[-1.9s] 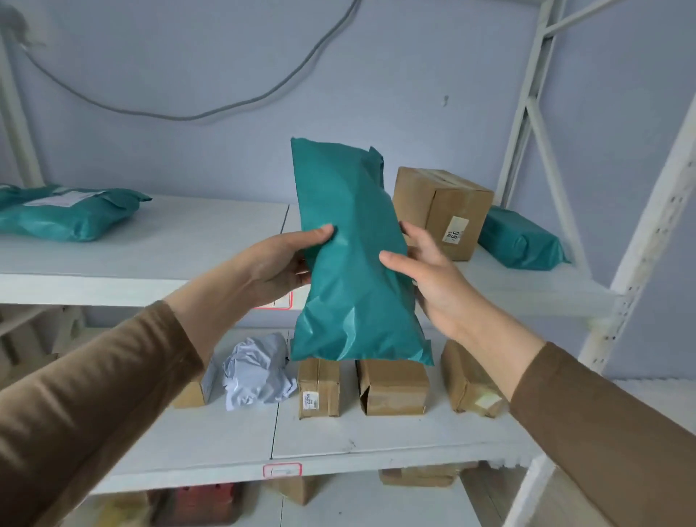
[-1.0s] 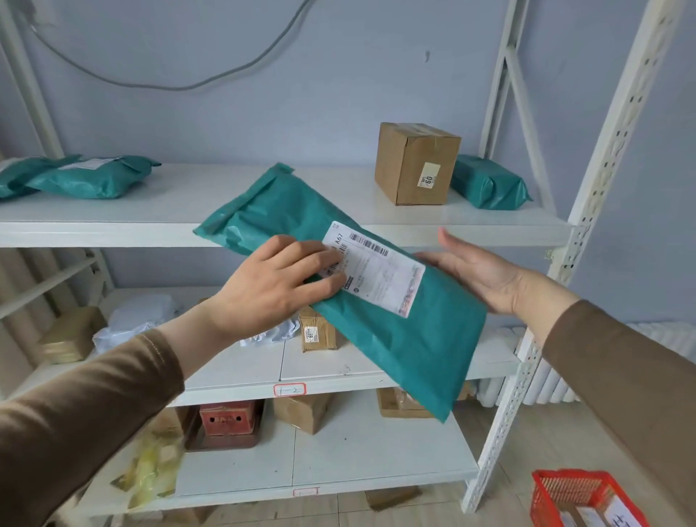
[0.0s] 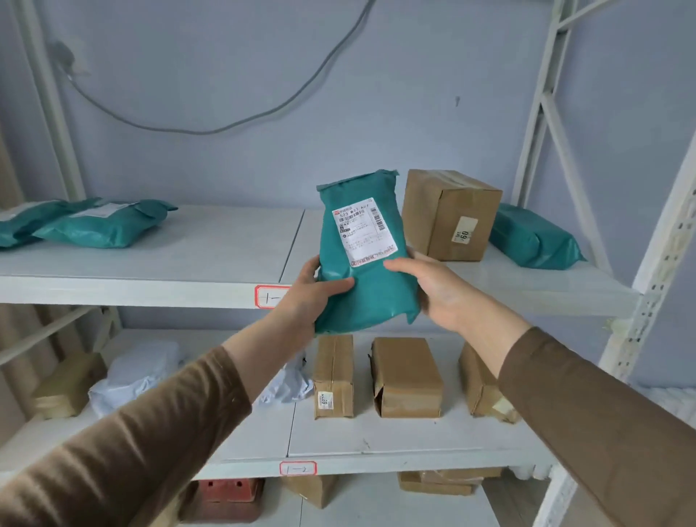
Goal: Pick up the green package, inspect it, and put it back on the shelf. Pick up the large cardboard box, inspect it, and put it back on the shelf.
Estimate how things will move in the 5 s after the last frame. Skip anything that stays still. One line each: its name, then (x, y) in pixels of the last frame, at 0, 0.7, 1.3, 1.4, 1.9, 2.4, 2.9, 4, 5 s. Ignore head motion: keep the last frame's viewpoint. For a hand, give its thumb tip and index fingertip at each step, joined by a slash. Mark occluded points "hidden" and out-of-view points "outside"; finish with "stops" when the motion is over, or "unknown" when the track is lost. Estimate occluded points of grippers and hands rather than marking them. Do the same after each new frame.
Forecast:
flat green mailer bag: (364, 252) (327, 235) (320, 230) stops
large cardboard box: (450, 214) (450, 214) (446, 213) (449, 216) (495, 198) (562, 250) (536, 332) (542, 355) (517, 251)
left hand: (355, 284)/(336, 257) (319, 231)/(301, 225) (449, 180)/(448, 191) (454, 184)/(451, 197) (499, 214)/(490, 199) (520, 252)/(557, 264) (488, 322)/(531, 325) (564, 380)/(520, 348) (477, 242)/(466, 234)
right hand: (383, 265)/(379, 249) (350, 239)/(362, 233) (491, 175)/(515, 174) (490, 184)/(501, 199) (546, 196)/(543, 204) (649, 354)/(668, 271) (645, 385)/(665, 323) (627, 378)/(600, 330) (588, 262)/(574, 267)

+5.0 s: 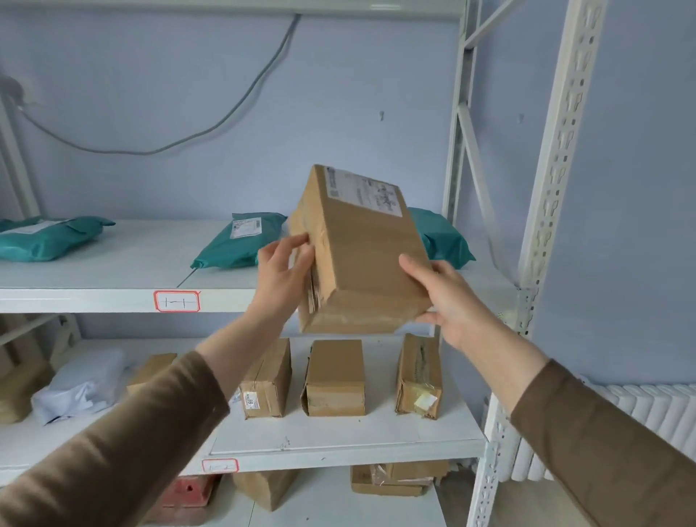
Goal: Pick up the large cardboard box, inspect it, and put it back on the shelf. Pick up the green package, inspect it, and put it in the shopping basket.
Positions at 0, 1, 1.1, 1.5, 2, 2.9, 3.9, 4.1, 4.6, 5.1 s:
large cardboard box: (357, 250) (334, 227) stops
boxy green package with handwritten label: (440, 238) (440, 238) (440, 238) (440, 238) (439, 236) (423, 234) (417, 367) (426, 379) (400, 272) (424, 304)
left hand: (307, 242)/(309, 236) (313, 207)/(302, 203) (317, 191)/(300, 170) (426, 187)/(414, 191) (432, 219)/(426, 234) (422, 304)/(404, 253) (323, 314)/(319, 297) (355, 317)/(337, 289) (363, 329)/(366, 318) (399, 364)/(384, 339)
right hand: (398, 257)/(409, 262) (358, 202)/(368, 209) (370, 198)/(380, 200) (445, 187)/(449, 191) (439, 220)/(436, 233) (467, 291)/(455, 266) (432, 370)/(430, 323) (441, 385)/(421, 334) (416, 312)/(482, 278) (436, 366)/(444, 338)

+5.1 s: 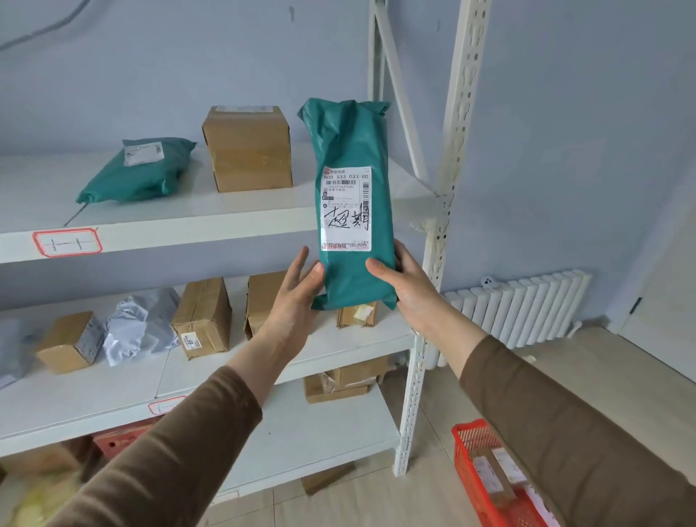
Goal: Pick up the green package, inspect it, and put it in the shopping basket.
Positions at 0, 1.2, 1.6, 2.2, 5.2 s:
boxy green package with handwritten label: (348, 204) (581, 332) (561, 355) (537, 444) (496, 523)
left hand: (330, 265)/(315, 249) (596, 380)/(571, 351) (577, 391)/(553, 374) (560, 470)/(537, 463) outside
right hand: (365, 264)/(371, 240) (615, 372)/(606, 365) (591, 386)/(584, 383) (568, 461)/(561, 460) outside

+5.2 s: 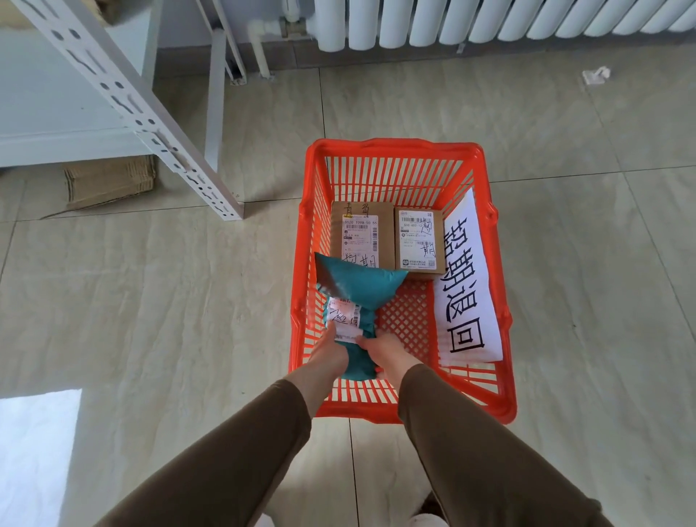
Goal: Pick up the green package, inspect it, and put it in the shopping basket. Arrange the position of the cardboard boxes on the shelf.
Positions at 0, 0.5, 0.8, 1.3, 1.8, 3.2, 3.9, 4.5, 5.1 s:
left hand: (335, 346)/(323, 321) (349, 355)/(332, 328) (336, 280)/(325, 264) unknown
right hand: (355, 339)/(360, 339) (375, 344)/(373, 339) (393, 262)/(383, 256) unknown

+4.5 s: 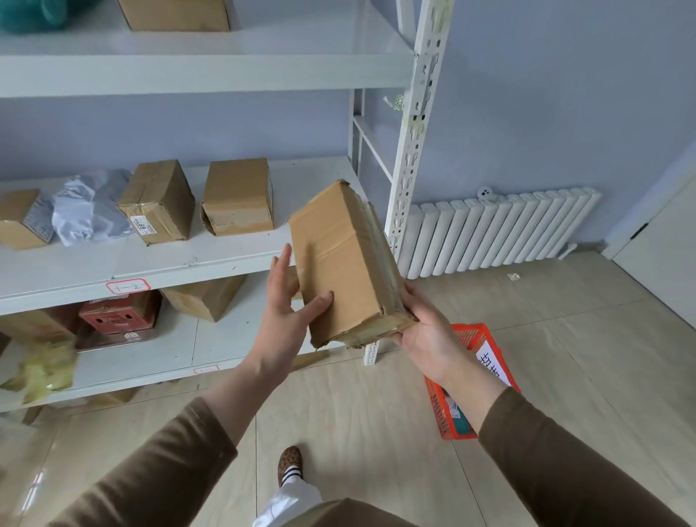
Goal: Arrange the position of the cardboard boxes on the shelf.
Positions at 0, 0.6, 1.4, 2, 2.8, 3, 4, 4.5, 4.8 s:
narrow worn cardboard box with dark tape: (348, 266) (369, 245) (373, 256) (351, 233) (329, 182) stops
cardboard box with loose flap: (237, 196) (237, 196) (237, 196) (237, 196) (237, 196) (237, 196) (237, 184) (266, 212) (257, 230)
left hand: (329, 293)/(298, 245) (367, 277)/(348, 246) (311, 292)/(321, 235) (352, 267)/(332, 236) (326, 188)/(324, 194) (330, 187)/(325, 193) (219, 191)/(217, 190) (242, 228)/(222, 200) (212, 224)/(228, 232)
right hand: (397, 291)/(386, 282) (398, 290)/(386, 276) (403, 281)/(394, 258) (374, 248)/(371, 244) (342, 184)/(344, 191) (345, 188)/(346, 194) (254, 182)/(265, 185) (305, 234)/(301, 236) (305, 242)/(307, 224)

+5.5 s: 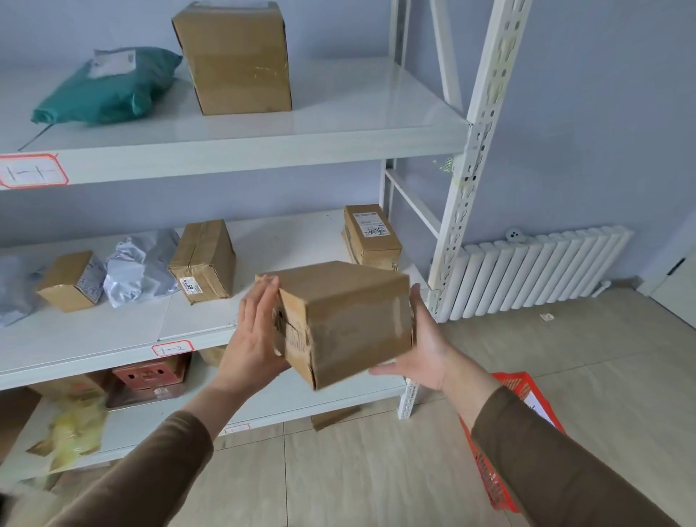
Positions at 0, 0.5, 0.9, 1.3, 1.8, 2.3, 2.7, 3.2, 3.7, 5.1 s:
cardboard box with loose flap: (343, 321) (330, 292) (301, 282) (303, 281) (290, 238) (292, 236) (283, 233) stops
small taped cardboard box with white sticker: (203, 260) (203, 260) (203, 260) (203, 260) (203, 260) (203, 260) (203, 260) (206, 256) (202, 261) (214, 276)
left hand: (305, 354)/(276, 277) (270, 349)/(283, 300) (285, 310)/(293, 298) (281, 292)/(283, 293) (283, 246)/(287, 242) (280, 237)/(268, 242) (191, 239)/(176, 228) (191, 261)/(197, 260) (166, 271)/(178, 256) (160, 310)/(163, 284)
right hand: (413, 282)/(368, 306) (351, 297)/(365, 272) (312, 298)/(343, 256) (332, 292)/(331, 287) (305, 235)/(302, 236) (305, 230)/(323, 228) (221, 238)/(230, 221) (201, 255)/(207, 254) (225, 270)/(224, 274) (219, 292)/(233, 286)

